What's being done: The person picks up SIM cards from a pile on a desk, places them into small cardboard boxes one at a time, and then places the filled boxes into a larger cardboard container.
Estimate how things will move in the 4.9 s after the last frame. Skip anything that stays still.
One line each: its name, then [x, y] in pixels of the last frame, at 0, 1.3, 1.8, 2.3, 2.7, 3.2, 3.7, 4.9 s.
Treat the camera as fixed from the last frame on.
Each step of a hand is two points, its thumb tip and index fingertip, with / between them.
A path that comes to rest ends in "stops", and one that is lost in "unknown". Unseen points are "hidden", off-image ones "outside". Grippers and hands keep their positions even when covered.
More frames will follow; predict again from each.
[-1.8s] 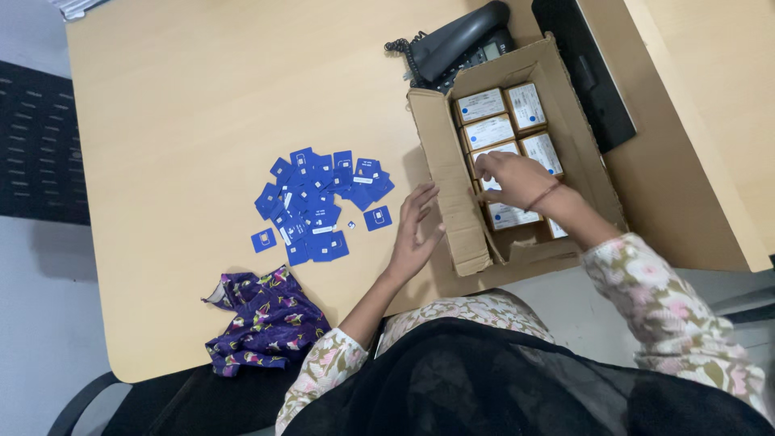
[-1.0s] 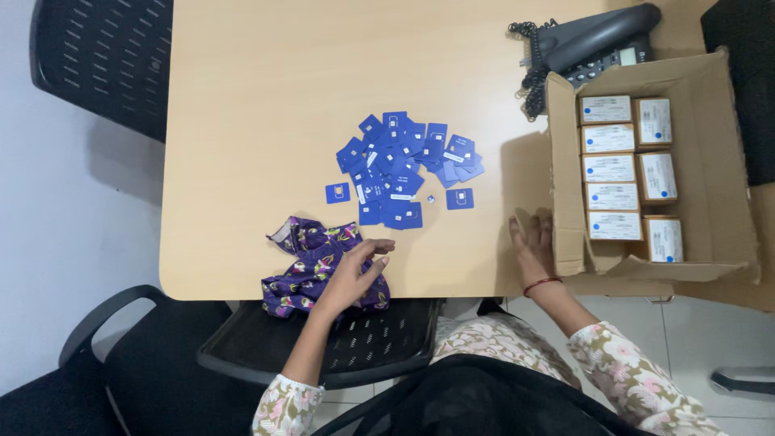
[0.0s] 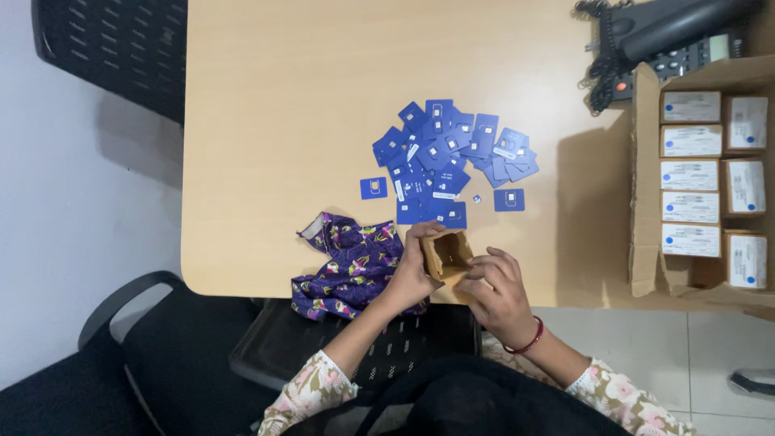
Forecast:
small cardboard box: [448, 260] [493, 286] stops
stack of blue SIM cards: [509, 200] [524, 191] [516, 201] [457, 237] [446, 241] [395, 204] [404, 227] [442, 236]
left hand: [458, 272]/[434, 230] [437, 243]/[437, 219] [447, 239]/[445, 220] [426, 211]/[450, 213] [442, 223]/[462, 227] [403, 199]/[387, 187] [389, 197]/[410, 212] [454, 247]/[447, 208]
right hand: [463, 289]/[460, 283] [524, 214]/[518, 186] [516, 212]/[521, 194] [469, 228]/[463, 220] [467, 231]/[469, 213] [454, 247]/[456, 245] [484, 215]/[485, 209] [452, 225]/[442, 223]

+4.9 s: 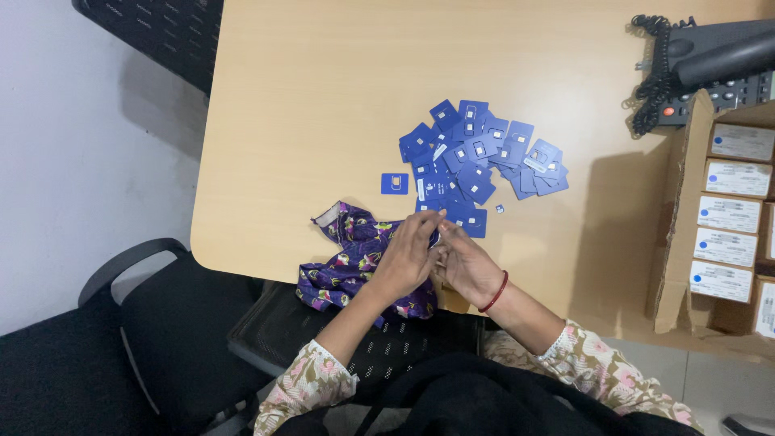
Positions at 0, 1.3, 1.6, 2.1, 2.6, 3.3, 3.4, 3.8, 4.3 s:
stack of blue SIM cards: [434, 236] [423, 227] [435, 242] [421, 220] [440, 221] [433, 245] [430, 242] [428, 233] [459, 229]
blue SIM card: hidden hidden hidden hidden hidden [483, 185] [479, 184] [478, 191] [506, 187]
left hand: [443, 249]/[441, 208] [400, 205]/[428, 198] [415, 214]/[446, 212] [433, 226]/[415, 189] [416, 221]/[438, 207] [427, 224]/[455, 233] [420, 218]/[454, 230] [410, 210]/[447, 218] [441, 204]/[479, 212]
right hand: [445, 227]/[436, 224] [461, 235]/[454, 215] [452, 238]/[448, 215] [434, 240]/[438, 229] [449, 223]/[448, 213] [475, 191]/[486, 175] [482, 188]/[492, 173] [472, 210]/[481, 177] [509, 185]/[526, 162]

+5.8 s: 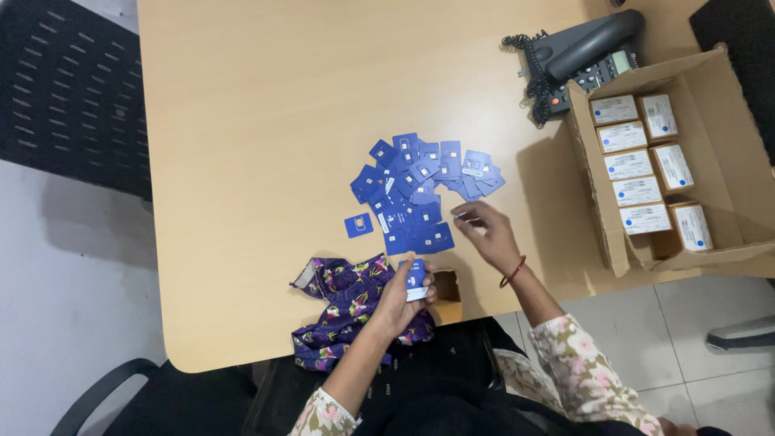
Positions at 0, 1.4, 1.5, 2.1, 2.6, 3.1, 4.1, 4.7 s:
stack of blue SIM cards: [414, 280] [417, 270] [422, 274] [430, 278] [382, 251] [382, 250] [389, 254] [385, 257]
left hand: [410, 255]/[432, 269] [399, 243]/[427, 247] [400, 246]/[427, 249] [415, 250]/[441, 263] [354, 237]/[382, 225] [354, 233]/[388, 224] [370, 234]/[391, 232] [376, 233]/[391, 235]
right hand: [458, 223]/[456, 214] [425, 293]/[412, 248] [423, 299]/[413, 252] [426, 304]/[425, 253] [420, 221]/[433, 192] [441, 212]/[441, 210] [432, 251]/[424, 220] [441, 238]/[434, 214]

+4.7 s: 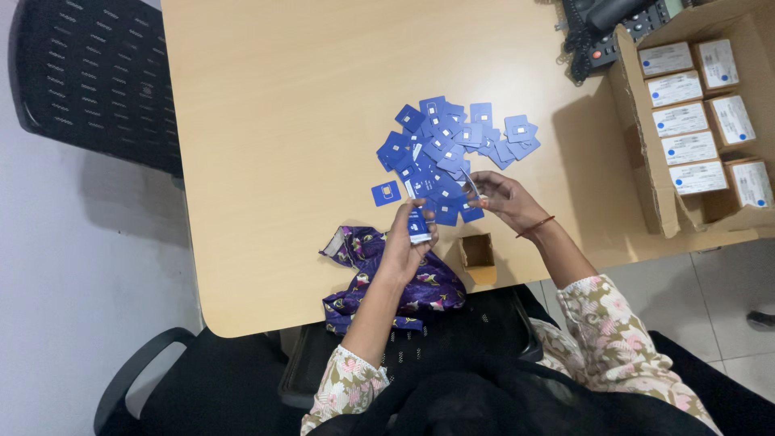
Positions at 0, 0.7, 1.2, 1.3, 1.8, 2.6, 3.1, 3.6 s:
stack of blue SIM cards: [418, 225] [429, 224] [437, 233] [437, 237] [419, 220] [417, 216] [428, 231] [425, 221]
blue SIM card: [471, 185] [445, 226] hidden hidden hidden hidden hidden hidden
blue SIM card: [517, 128] [517, 128] [517, 128] [517, 128] [515, 130] [463, 166] hidden hidden
left hand: [408, 200]/[423, 203] [431, 207]/[440, 200] [421, 207]/[450, 215] [425, 209]/[452, 220] [410, 194]/[434, 197] [407, 193]/[430, 193] [432, 212]/[443, 209] [431, 209]/[439, 199]
right hand: [475, 205]/[467, 182] [457, 241]/[441, 201] [436, 255]/[423, 202] [439, 255]/[426, 197] [532, 132]/[514, 102] [489, 161]/[463, 149] [437, 240]/[402, 181] [522, 135]/[525, 104]

